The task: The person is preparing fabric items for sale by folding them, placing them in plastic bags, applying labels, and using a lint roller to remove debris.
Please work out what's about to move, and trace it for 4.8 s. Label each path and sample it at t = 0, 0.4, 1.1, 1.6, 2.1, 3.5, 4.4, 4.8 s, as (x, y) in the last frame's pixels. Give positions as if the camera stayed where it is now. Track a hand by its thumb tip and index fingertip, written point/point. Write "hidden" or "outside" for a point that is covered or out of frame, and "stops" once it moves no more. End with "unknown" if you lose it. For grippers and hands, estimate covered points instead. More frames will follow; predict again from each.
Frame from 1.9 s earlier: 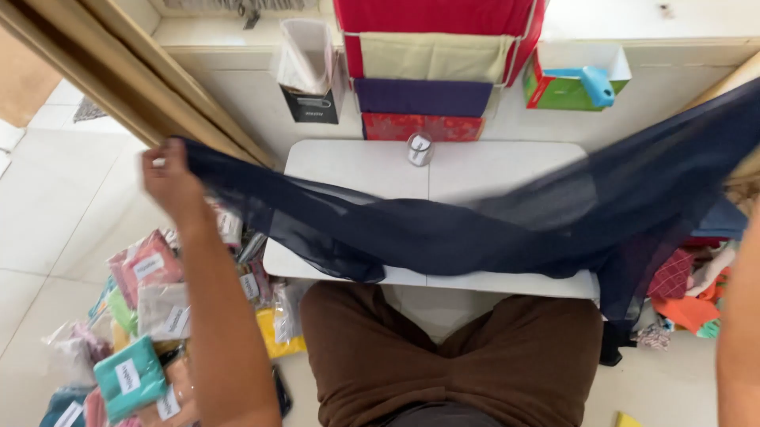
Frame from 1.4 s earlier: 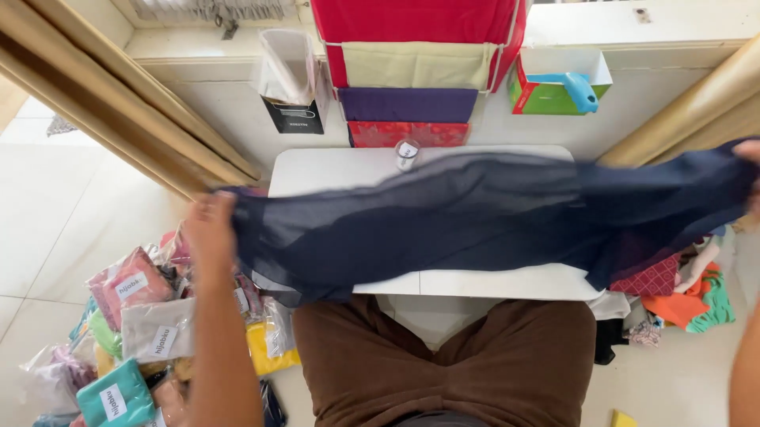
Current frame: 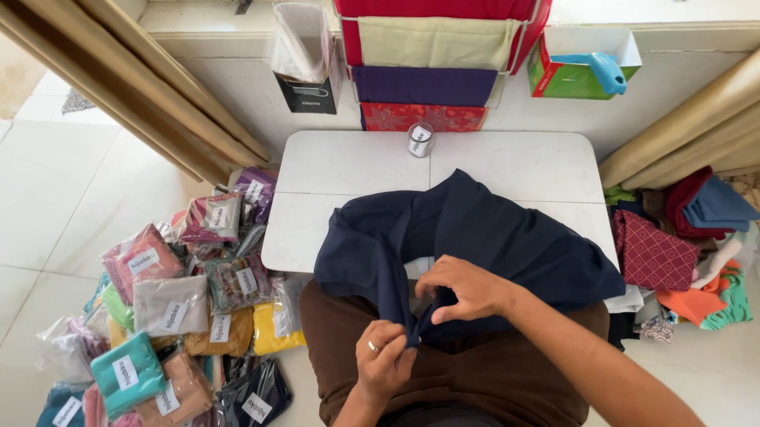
navy blue scarf: (469, 243) (453, 246) (381, 140) (410, 144) (407, 157) (396, 187) (426, 177) (436, 192)
left hand: (410, 340)/(407, 341) (384, 356)/(384, 352) (82, 32)/(69, 42) (142, 19)/(126, 29) (142, 22)/(123, 30) (126, 41)/(114, 37) (192, 114)/(186, 117) (220, 178)/(215, 178)
right hand: (432, 319)/(427, 303) (439, 306)/(447, 289) (638, 153)/(680, 123) (685, 125)/(711, 136) (716, 121)/(724, 97) (614, 219)/(627, 171) (659, 128)/(707, 135) (681, 99)/(725, 79)

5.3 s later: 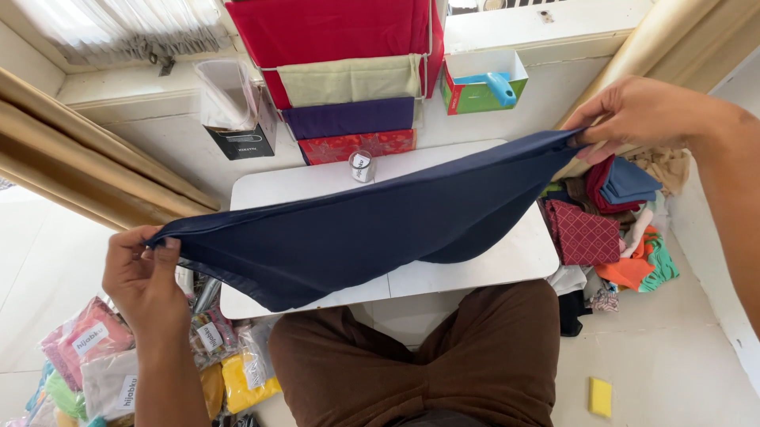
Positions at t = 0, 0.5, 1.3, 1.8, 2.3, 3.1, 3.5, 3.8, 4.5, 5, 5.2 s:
navy blue scarf: (374, 223) (355, 196) (357, 206) (381, 176) (398, 132) (390, 243) (390, 243) (391, 234) (390, 228) (386, 238) (386, 238)
left hand: (168, 234)/(154, 235) (109, 173)/(85, 178) (112, 150)/(97, 152) (105, 133)/(89, 135) (120, 27)/(112, 57) (234, 336)/(233, 329) (256, 279)/(256, 281) (266, 205)/(264, 208) (307, 287)/(312, 282) (308, 284)/(298, 275) (302, 258)/(290, 247)
right hand: (570, 142)/(559, 144) (620, 103)/(616, 89) (614, 149)/(595, 169) (641, 79)/(641, 51) (654, 80)/(639, 82) (577, 281)/(561, 271) (532, 236)/(521, 236) (491, 173)/(491, 170) (492, 261)/(487, 254) (477, 236)/(484, 223) (477, 122)/(512, 93)

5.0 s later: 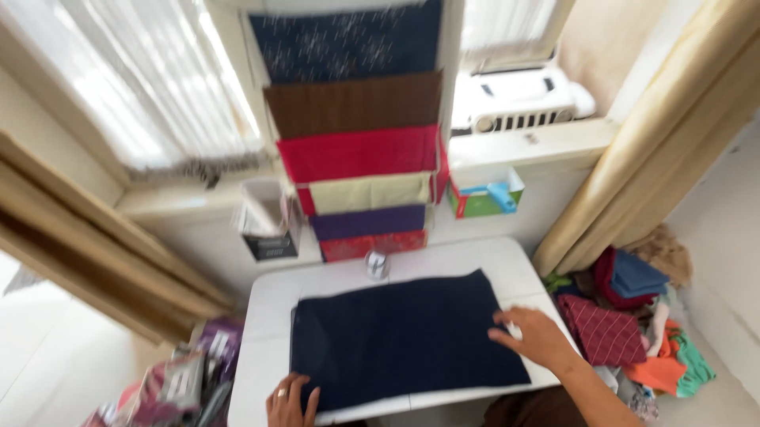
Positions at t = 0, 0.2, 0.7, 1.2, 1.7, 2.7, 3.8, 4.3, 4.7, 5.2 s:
blue lint roller: (494, 195) (494, 195) (497, 173) (446, 344) (490, 349) (414, 333) (459, 283) (329, 300) (370, 296) (501, 291)
left hand: (319, 386)/(309, 376) (313, 356)/(300, 344) (325, 377)/(311, 361) (316, 399)/(301, 381) (297, 406)/(282, 389) (309, 370)/(301, 339) (331, 354)/(329, 336) (314, 339)/(318, 341) (329, 356)/(334, 344) (319, 365)/(320, 338)
right hand: (491, 331)/(497, 317) (480, 224)/(507, 200) (507, 190)/(510, 173) (468, 346)/(457, 330) (512, 346)/(502, 334) (432, 324)/(417, 314) (486, 286)/(471, 276) (348, 307)/(337, 296) (396, 294)/(378, 288) (534, 289)/(513, 282)

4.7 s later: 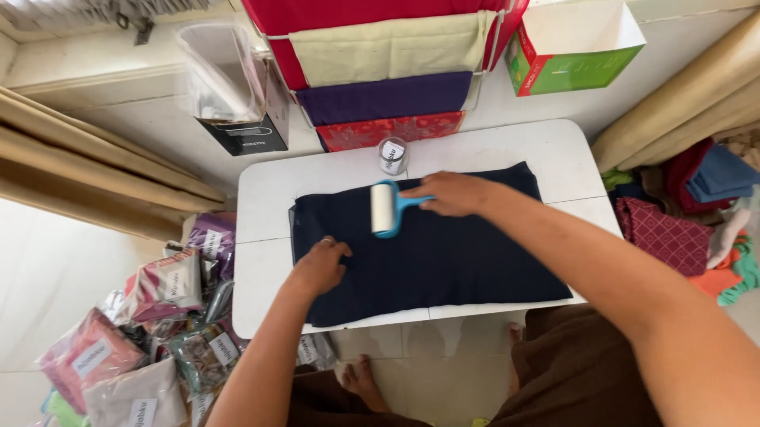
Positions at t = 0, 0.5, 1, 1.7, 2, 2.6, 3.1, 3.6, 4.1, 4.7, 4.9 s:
blue lint roller: (392, 208) (561, 207) (383, 260) (420, 285) (570, 268) (400, 210) (317, 216) (569, 199) (647, 10) (616, 61) (616, 61)
left hand: (343, 269)/(348, 255) (332, 281)/(331, 250) (297, 247)/(299, 229) (332, 262)/(333, 234) (340, 284)/(341, 258) (303, 253)/(300, 232) (332, 276)/(336, 263) (339, 277)/(337, 265) (343, 274)/(334, 262) (340, 304)/(338, 288) (343, 325)/(341, 302)
right hand: (423, 206)/(401, 197) (608, 207)/(577, 195) (417, 261)/(395, 250) (457, 284)/(432, 277) (625, 266)/(586, 258) (435, 202)/(415, 193) (350, 211)/(330, 199) (616, 201)/(588, 187) (694, 52)/(698, 16) (613, 68)/(675, 5) (525, 240)/(537, 213)

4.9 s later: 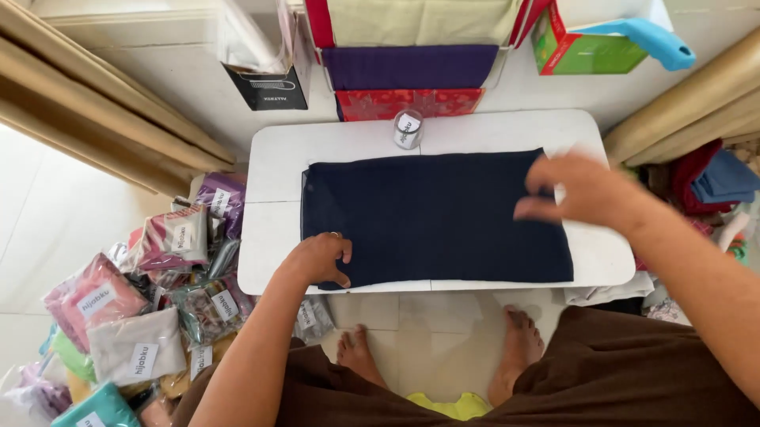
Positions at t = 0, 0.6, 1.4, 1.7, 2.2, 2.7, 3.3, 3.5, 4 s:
blue lint roller: (635, 36) (635, 36) (635, 36) (635, 36) (635, 36) (635, 36) (635, 36) (635, 36) (500, 60)
left hand: (344, 286)/(344, 264) (335, 283)/(339, 275) (313, 193)/(317, 193) (315, 196)/(317, 189) (317, 252)/(319, 252) (343, 241)/(329, 240) (347, 244)/(339, 218) (352, 242)/(346, 214) (343, 257)/(348, 234)
right hand: (531, 214)/(545, 189) (557, 273)/(544, 267) (543, 173)/(534, 171) (536, 176)/(532, 167) (552, 235)/(549, 230) (542, 221)/(550, 214) (508, 160)/(521, 146) (591, 47)/outside (542, 99)/(541, 69)

